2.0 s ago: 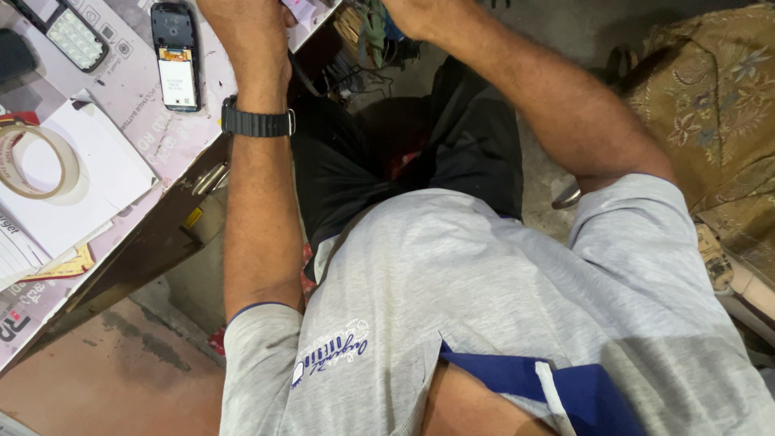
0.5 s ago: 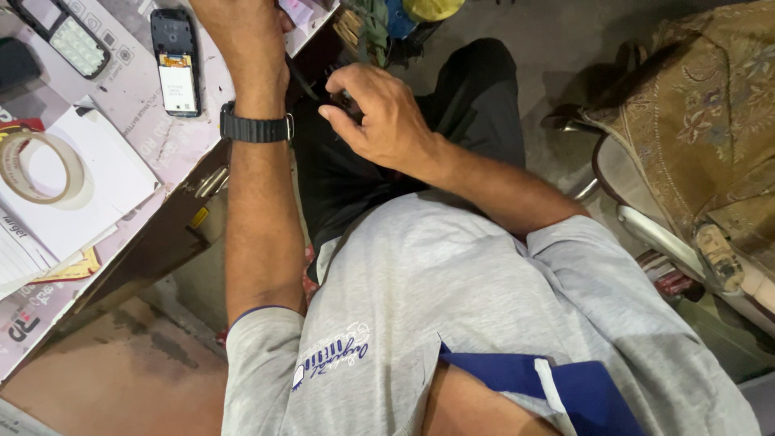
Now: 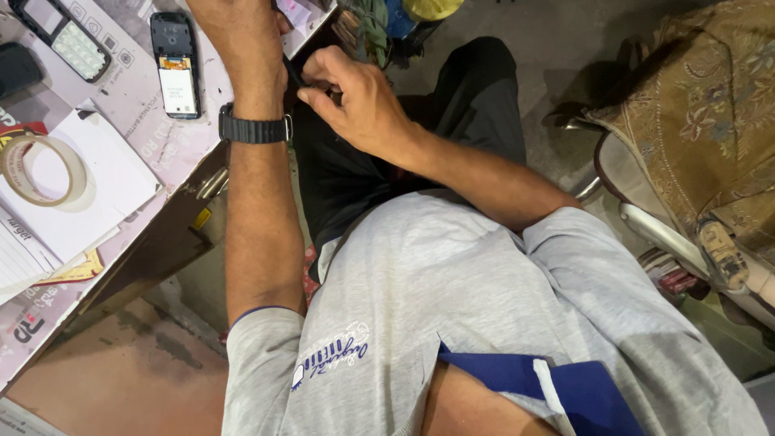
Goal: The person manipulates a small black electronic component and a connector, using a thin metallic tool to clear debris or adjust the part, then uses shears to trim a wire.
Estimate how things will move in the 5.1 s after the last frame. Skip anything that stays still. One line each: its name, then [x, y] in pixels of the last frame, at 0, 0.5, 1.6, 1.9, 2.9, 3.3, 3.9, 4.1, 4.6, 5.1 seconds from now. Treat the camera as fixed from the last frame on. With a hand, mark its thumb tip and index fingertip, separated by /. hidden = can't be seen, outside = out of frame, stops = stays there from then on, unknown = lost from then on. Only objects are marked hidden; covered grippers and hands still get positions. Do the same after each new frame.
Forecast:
black soldering iron: [291, 68] [288, 63] [264, 92] [265, 92] [271, 90] [270, 90] [276, 92] [275, 88] [275, 98] [262, 73]
right hand: [280, 82]/[294, 58] [296, 85]/[297, 65] [309, 134]/[310, 117] [307, 135]/[311, 118] [312, 132]/[319, 117] [310, 131]/[316, 118] [313, 128]/[319, 113] [315, 127]/[321, 110] [311, 134]/[319, 117] [340, 67]/[353, 53]

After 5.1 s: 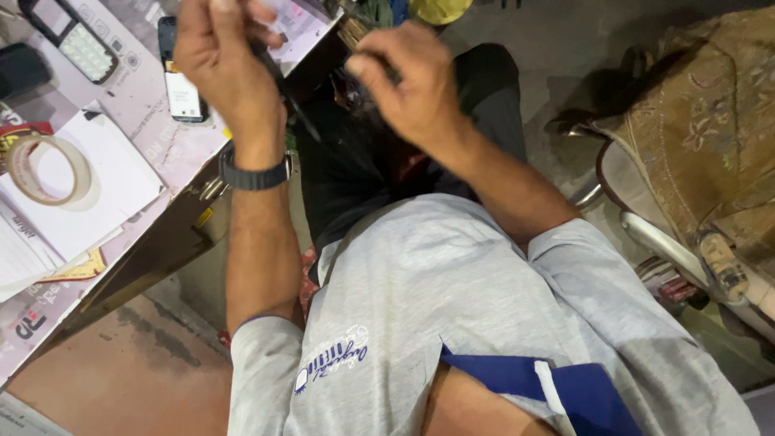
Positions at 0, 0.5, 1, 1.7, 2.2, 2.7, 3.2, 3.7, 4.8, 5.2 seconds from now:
black soldering iron: [274, 73] [299, 96] [299, 85] [283, 26] [281, 27] [283, 28] [283, 28] [285, 33] [294, 102] [296, 103]
left hand: outside outside outside outside outside outside outside outside outside/[232, 64] [202, 1]/[238, 64]
right hand: [350, 68]/[363, 55] [335, 44]/outside [339, 39]/outside [336, 26]/outside [334, 25]/outside [327, 22]/outside [325, 22]/outside [327, 39]/outside [301, 108]/[299, 88] [299, 109]/[299, 86]

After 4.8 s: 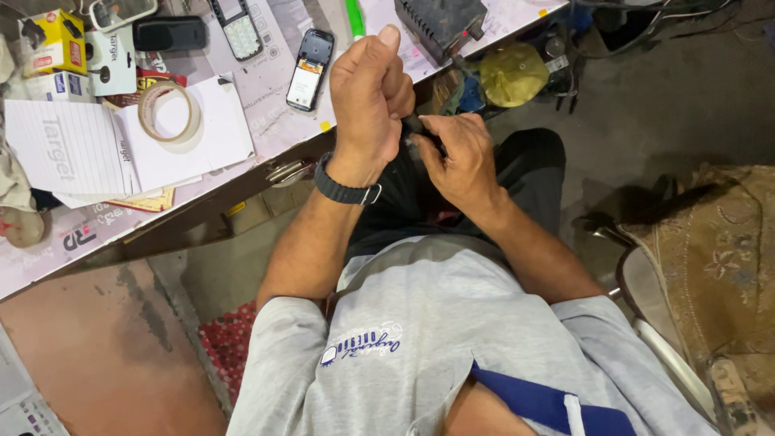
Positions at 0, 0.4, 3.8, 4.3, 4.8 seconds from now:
black connector plug with wire: hidden hidden [484, 115] [477, 108] [501, 116]
right hand: [407, 131]/[417, 114] [405, 131]/[416, 114] [483, 123]/[481, 104] [486, 116]/[483, 99] [491, 127]/[492, 112]

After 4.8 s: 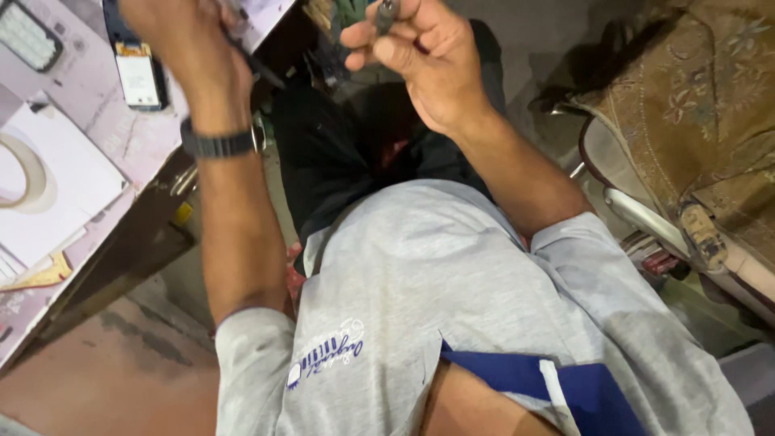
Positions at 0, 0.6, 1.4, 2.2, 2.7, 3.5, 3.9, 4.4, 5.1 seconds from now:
black soldering iron: hidden [213, 134] [205, 166] [216, 168] [226, 174] [231, 152] stops
black connector plug with wire: [386, 15] [269, 109] [257, 137] [266, 137] [283, 145] [275, 128] [273, 123] [277, 123] [282, 128]
right hand: [379, 35]/[374, 13] [316, 140]/[310, 101] [301, 142]/[306, 131] [304, 136]/[307, 129] [316, 143]/[313, 130] [328, 125]/[319, 127] [326, 124]/[317, 127] [329, 119]/[307, 113] [334, 121]/[315, 108]

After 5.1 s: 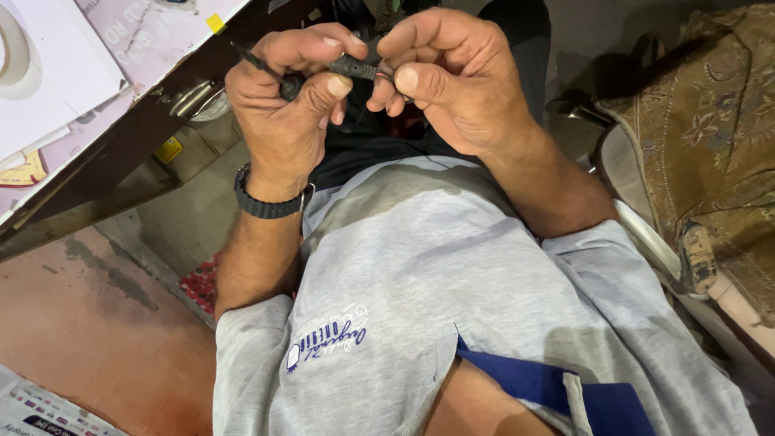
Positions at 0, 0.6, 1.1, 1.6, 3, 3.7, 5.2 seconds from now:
black soldering iron: [288, 85] [293, 92] [297, 75] [303, 72] [296, 68] [297, 66] [306, 78]
black connector plug with wire: [351, 68] [359, 71] [358, 59] [359, 58] [353, 54] [353, 51] [374, 73]
left hand: [342, 80]/[331, 51] [346, 85]/[339, 60] [345, 70]/[337, 46] [342, 69]/[337, 47] [338, 62]/[335, 32] [340, 62]/[335, 31] [363, 73]/[357, 59]
right hand: [411, 71]/[392, 52] [413, 73]/[395, 48] [401, 74]/[402, 61] [399, 76]/[398, 46] [402, 73]/[387, 39] [398, 68]/[409, 60] [410, 70]/[404, 83]

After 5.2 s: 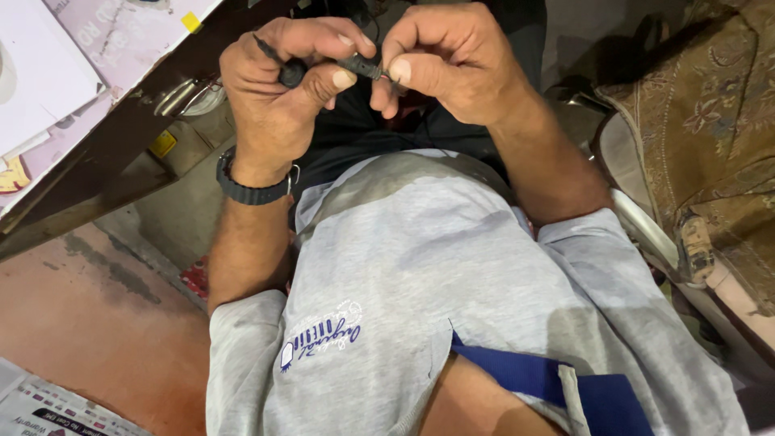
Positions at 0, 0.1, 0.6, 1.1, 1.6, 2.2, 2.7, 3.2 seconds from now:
black soldering iron: [289, 71] [289, 69] [293, 97] [286, 78] [324, 124] hidden hidden [195, 92]
left hand: [349, 66]/[343, 50] [349, 66]/[342, 50] [356, 76]/[351, 72] [353, 61]/[332, 38] [321, 56]/[318, 66] [250, 180]/[231, 166] [295, 196]/[269, 141] [227, 46]/[239, 77]
right hand: [399, 61]/[393, 74] [399, 61]/[391, 77] [392, 51]/[386, 71] [384, 62]/[383, 63] [346, 144]/[338, 129] [431, 64]/[427, 62] [500, 148]/[517, 126] [578, 56]/[582, 63]

